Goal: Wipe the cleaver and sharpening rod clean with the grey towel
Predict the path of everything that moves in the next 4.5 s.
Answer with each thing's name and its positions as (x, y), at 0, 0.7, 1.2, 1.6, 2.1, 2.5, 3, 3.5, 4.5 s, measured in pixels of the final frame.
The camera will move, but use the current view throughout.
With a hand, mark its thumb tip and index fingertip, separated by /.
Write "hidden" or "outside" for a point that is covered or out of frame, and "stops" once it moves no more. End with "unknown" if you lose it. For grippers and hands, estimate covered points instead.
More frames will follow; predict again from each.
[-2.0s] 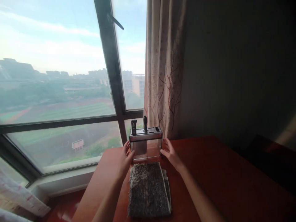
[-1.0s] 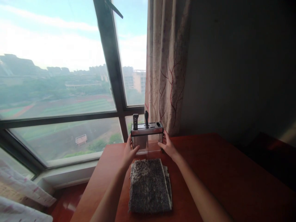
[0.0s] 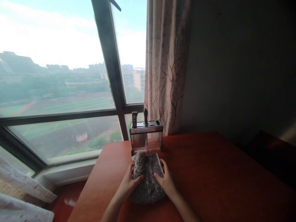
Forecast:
grey towel: (148, 178) (153, 175) (153, 177) (154, 175) (154, 176) (153, 176) (153, 176) (153, 176) (158, 177)
black-handled steel cleaver: (138, 136) (138, 136) (138, 136) (138, 136) (138, 136) (138, 136) (137, 116) (133, 109) (143, 152)
left hand: (143, 175)/(139, 165) (141, 172)/(139, 161) (141, 172)/(139, 163) (141, 163)/(141, 159) (138, 120)/(135, 116) (138, 115)/(136, 115) (135, 98)/(133, 98) (123, 85)/(122, 84) (120, 133)/(121, 133)
right hand: (155, 173)/(159, 159) (171, 162)/(158, 164) (168, 166)/(157, 171) (161, 171)/(157, 172) (161, 170)/(157, 171) (161, 170)/(157, 170) (161, 169)/(157, 170) (161, 169)/(157, 171) (167, 166)/(159, 165)

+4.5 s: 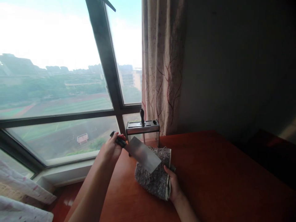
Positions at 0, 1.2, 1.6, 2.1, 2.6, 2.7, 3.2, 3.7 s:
grey towel: (154, 177) (162, 182) (168, 178) (169, 168) (169, 167) (170, 166) (173, 167) (170, 171)
black-handled steel cleaver: (140, 152) (150, 168) (152, 164) (156, 153) (155, 152) (154, 151) (156, 152) (157, 154)
left hand: (117, 133)/(117, 133) (124, 165)/(133, 165) (128, 164)/(135, 164) (138, 164)/(142, 161) (138, 165)/(143, 160) (138, 165)/(142, 160) (137, 166)/(142, 162) (138, 167)/(142, 163)
right hand: (163, 165)/(156, 165) (171, 163)/(164, 161) (176, 161)/(168, 159) (177, 163)/(171, 160) (183, 163)/(174, 159) (189, 163)/(177, 158) (182, 163)/(177, 162) (191, 164)/(176, 160)

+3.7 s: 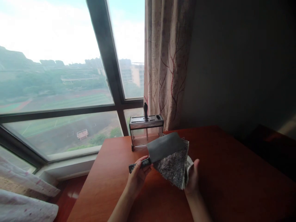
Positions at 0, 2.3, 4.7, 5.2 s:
grey towel: (174, 165) (173, 179) (173, 182) (166, 179)
black-handled steel cleaver: (160, 149) (167, 161) (160, 162) (168, 162)
left hand: (142, 162)/(146, 158) (141, 162)/(143, 163) (134, 158)/(137, 154) (143, 160)/(146, 157)
right hand: (196, 159)/(181, 154) (180, 164)/(175, 165) (183, 162)/(178, 162) (178, 165)/(171, 169)

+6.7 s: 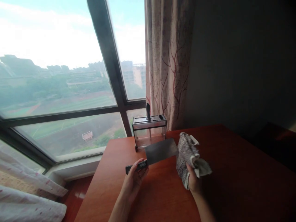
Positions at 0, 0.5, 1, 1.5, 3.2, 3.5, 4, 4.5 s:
grey towel: (189, 159) (160, 155) (174, 148) (155, 160) hidden (193, 158) (154, 156) (170, 142)
black-handled steel cleaver: (157, 154) (143, 167) (155, 155) (165, 146) (154, 151) (154, 149) (165, 144) (155, 156)
left hand: (139, 163)/(142, 160) (145, 166)/(148, 160) (141, 164)/(145, 160) (141, 164)/(147, 161) (135, 163)/(141, 157) (135, 163)/(139, 156) (141, 166)/(143, 159) (142, 166)/(147, 160)
right hand: (186, 163)/(188, 158) (160, 174)/(156, 159) (174, 163)/(172, 150) (155, 179)/(149, 166) unknown

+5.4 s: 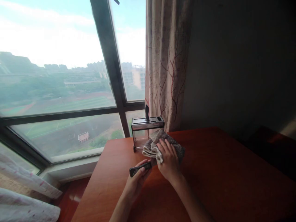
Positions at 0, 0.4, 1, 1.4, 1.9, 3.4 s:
grey towel: (161, 143) (150, 154) (169, 141) (155, 148) (173, 144) (188, 160)
black-handled steel cleaver: (150, 163) (156, 157) (156, 157) (148, 167) (158, 159) (155, 151)
left hand: (143, 168)/(145, 161) (144, 169)/(142, 157) (143, 169)/(144, 161) (143, 170)/(145, 163) (144, 169)/(145, 163) (137, 164)/(138, 159)
right hand: (160, 156)/(155, 144) (150, 167)/(143, 154) (167, 150)/(163, 140) (154, 160)/(149, 148) (174, 148)/(169, 142) (189, 156)/(185, 153)

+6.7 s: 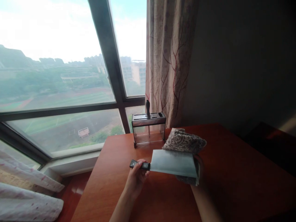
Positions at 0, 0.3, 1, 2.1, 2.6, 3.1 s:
grey towel: hidden hidden (172, 170) (175, 161) (162, 167) hidden
black-handled steel cleaver: (167, 163) (170, 165) (161, 152) (159, 149) (162, 150) (165, 154)

